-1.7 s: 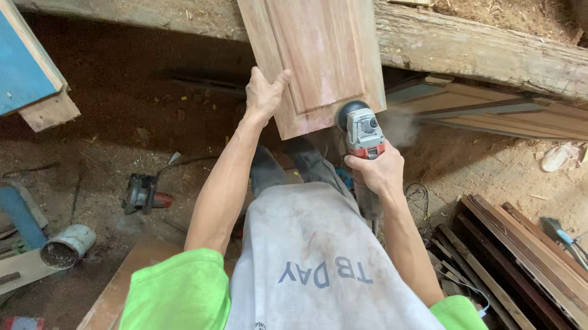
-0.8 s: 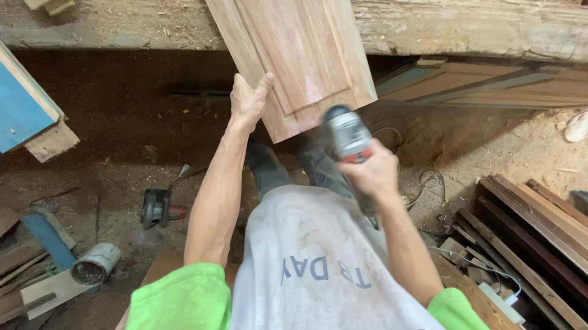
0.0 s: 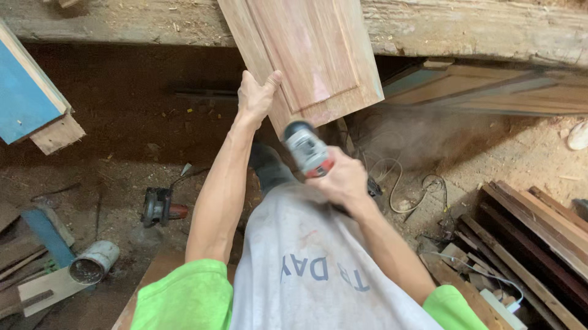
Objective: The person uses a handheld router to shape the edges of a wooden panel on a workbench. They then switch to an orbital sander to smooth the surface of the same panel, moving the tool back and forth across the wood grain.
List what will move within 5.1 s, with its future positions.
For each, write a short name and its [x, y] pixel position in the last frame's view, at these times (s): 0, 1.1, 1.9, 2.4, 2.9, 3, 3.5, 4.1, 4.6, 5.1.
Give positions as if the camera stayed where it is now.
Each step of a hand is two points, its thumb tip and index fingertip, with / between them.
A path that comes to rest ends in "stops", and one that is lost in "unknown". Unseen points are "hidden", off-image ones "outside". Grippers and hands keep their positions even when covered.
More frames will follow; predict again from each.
light wooden raised panel: [296, 39] outside [274, 12] [275, 14] [275, 12] [270, 18] [268, 22] outside outside outside
grey and red handheld disc sander: [318, 165] [362, 146] [334, 126] [276, 132] [261, 121] [292, 116] [411, 97] [287, 111] [205, 133] [269, 123]
left hand: [281, 71]/[262, 72] [282, 71]/[261, 71] [179, 28]/[159, 24] [164, 33]/[137, 45] [161, 46]/[160, 64] [160, 45]/[157, 65] [162, 42]/[155, 63] [162, 16]/[159, 47] [159, 15]/[159, 44] [163, 27]/[164, 52]
right hand: [310, 180]/[326, 152] [351, 159]/[364, 144] [316, 140]/[331, 126] [263, 149]/[279, 116] [249, 133]/[269, 104] [274, 125]/[296, 104] [389, 102]/[403, 95] [273, 126]/[295, 97] [198, 151]/[216, 113] [253, 138]/[274, 110]

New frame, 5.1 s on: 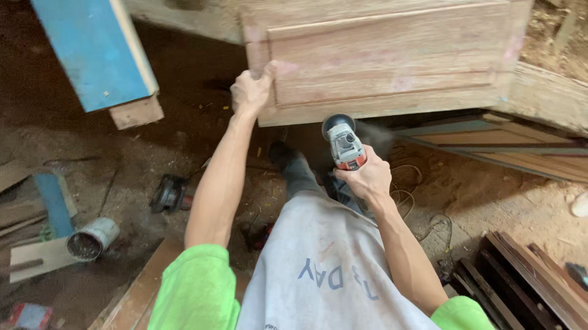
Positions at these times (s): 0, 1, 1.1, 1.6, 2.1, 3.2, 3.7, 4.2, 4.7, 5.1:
light wooden raised panel: [386, 53] [371, 61] [372, 62] [378, 50] [351, 49] [361, 67] stops
grey and red handheld disc sander: [350, 160] [500, 180] [496, 183] [492, 184] [453, 180] [385, 168] [408, 163] [416, 163] [381, 171] [369, 182]
left hand: [275, 64]/[256, 79] [345, 122]/[318, 129] [364, 111]/[332, 121] [369, 97]/[338, 100] [320, 84]/[304, 80] [353, 82]/[314, 83] stops
right hand: [335, 171]/[354, 149] [489, 176]/[494, 171] [485, 179]/[490, 174] [477, 182]/[484, 173] [436, 184]/[448, 168] [376, 181]/[388, 157] [393, 175]/[403, 156] [398, 173]/[408, 154] [371, 183]/[383, 157] [362, 193]/[371, 162]

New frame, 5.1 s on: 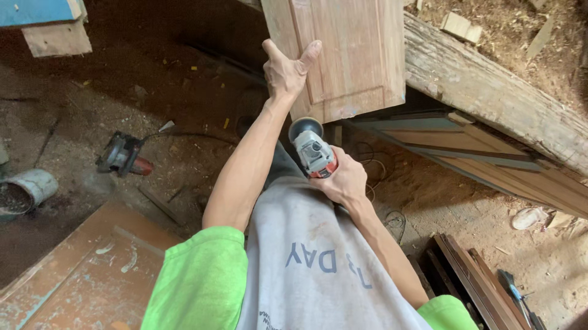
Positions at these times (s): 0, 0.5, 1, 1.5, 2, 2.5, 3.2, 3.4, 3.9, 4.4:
light wooden raised panel: [338, 35] [339, 30] [334, 9] [328, 14] [329, 11] [328, 4] [351, 26] [367, 32] [362, 42] [371, 42]
grey and red handheld disc sander: [322, 168] [384, 154] [393, 148] [342, 155] [381, 147] [384, 157] [452, 164] [453, 155] [401, 107] [310, 38]
left hand: [318, 47]/[281, 46] [321, 47]/[276, 44] [328, 51]/[275, 44] [324, 53]/[279, 49] [325, 56]/[280, 50] [327, 58]/[271, 50] [386, 91]/[336, 105] [384, 89]/[358, 94] [262, 48]/[241, 47] [251, 44]/[248, 45]
right hand: [311, 178]/[327, 146] [364, 159]/[380, 146] [376, 155]/[391, 141] [332, 167]/[349, 142] [366, 159]/[383, 141] [373, 167]/[390, 147] [442, 158]/[451, 148] [442, 149]/[450, 144] [388, 101]/[405, 102] [289, 33]/[321, 33]

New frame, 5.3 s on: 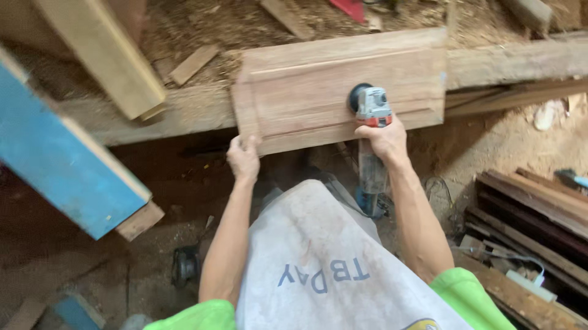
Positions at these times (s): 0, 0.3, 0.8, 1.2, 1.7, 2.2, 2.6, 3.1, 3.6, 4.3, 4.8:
light wooden raised panel: [342, 92] [337, 94] [334, 93] [346, 93] [358, 82] [371, 86] [343, 90] [355, 82] [341, 95] [350, 93] [342, 94]
grey and red handheld disc sander: [373, 130] [419, 138] [387, 145] [443, 159] [455, 180] [467, 180] [421, 163] [331, 105] [407, 90] [316, 101] [310, 114]
left hand: [252, 137]/[246, 136] [244, 139]/[243, 138] [241, 140]/[242, 140] [287, 150]/[268, 134] [338, 107]/[353, 86] [346, 62]/[350, 44] [319, 61]/[315, 42] [246, 94]/[233, 83] [239, 93]/[225, 81] [233, 91]/[228, 81] [248, 92]/[222, 80]
right hand: [358, 131]/[370, 118] [403, 137]/[412, 127] [377, 153]/[390, 138] [443, 146]/[446, 140] [454, 172]/[456, 166] [462, 173]/[465, 165] [410, 165]/[414, 155] [320, 117]/[332, 96] [393, 94]/[403, 85] [303, 113]/[321, 94] [299, 126]/[314, 101]

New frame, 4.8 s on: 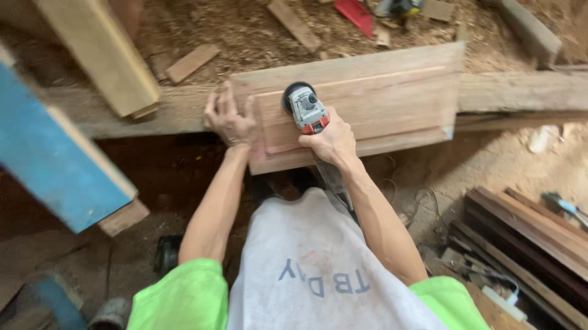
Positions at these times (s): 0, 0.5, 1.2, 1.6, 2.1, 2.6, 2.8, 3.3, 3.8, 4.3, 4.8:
light wooden raised panel: [349, 107] [345, 110] [364, 96] [366, 99] [355, 97] [366, 89] [365, 82] [368, 87] [357, 86] [350, 86] [347, 88]
grey and red handheld disc sander: [315, 126] [429, 122] [303, 162] [316, 166] [420, 145] [376, 145] [333, 165] [310, 172] [408, 158] [452, 157] [425, 161]
left hand: [253, 96]/[227, 81] [254, 98]/[230, 81] [267, 84]/[248, 59] [280, 93]/[247, 59] [290, 108]/[244, 65] [284, 94]/[242, 48] [282, 89]/[290, 49] [297, 121]/[301, 67] [288, 138]/[292, 73] [281, 138]/[285, 75] [282, 139]/[284, 75]
right hand: [302, 139]/[320, 113] [412, 124]/[418, 113] [294, 177]/[310, 147] [306, 179]/[323, 155] [406, 151]/[418, 139] [366, 154]/[380, 138] [324, 176]/[336, 148] [302, 182]/[317, 154] [397, 162]/[409, 150] [439, 159]/[450, 149] [417, 167]/[428, 153]

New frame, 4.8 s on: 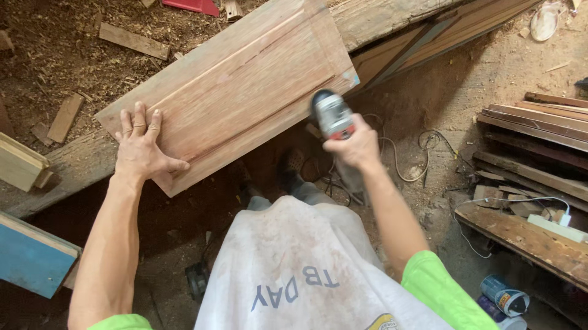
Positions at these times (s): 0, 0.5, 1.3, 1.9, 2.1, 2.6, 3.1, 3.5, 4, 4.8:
light wooden raised panel: [234, 92] [234, 91] [248, 91] [244, 99] [258, 98] [169, 120] [164, 83] [175, 107] stops
grey and red handheld disc sander: [339, 133] [362, 119] [283, 193] [317, 186] [318, 176] [308, 172] [289, 182] [229, 217] [244, 189] [235, 198]
left hand: [187, 171]/[158, 111] [190, 170]/[160, 109] [196, 144]/[155, 92] [166, 127]/[140, 152] [166, 138]/[171, 154] [160, 221]/[196, 223] [190, 168]/[208, 165] [177, 141]/[125, 130] [182, 142]/[128, 126] [184, 144]/[126, 124]
right hand: [330, 143]/[343, 122] [345, 129]/[359, 112] [274, 209]/[281, 174] [302, 194]/[311, 176] [302, 184]/[309, 164] [295, 182]/[298, 160] [277, 197]/[282, 172] [221, 232]/[227, 195] [230, 202]/[248, 174] [223, 213]/[238, 181]

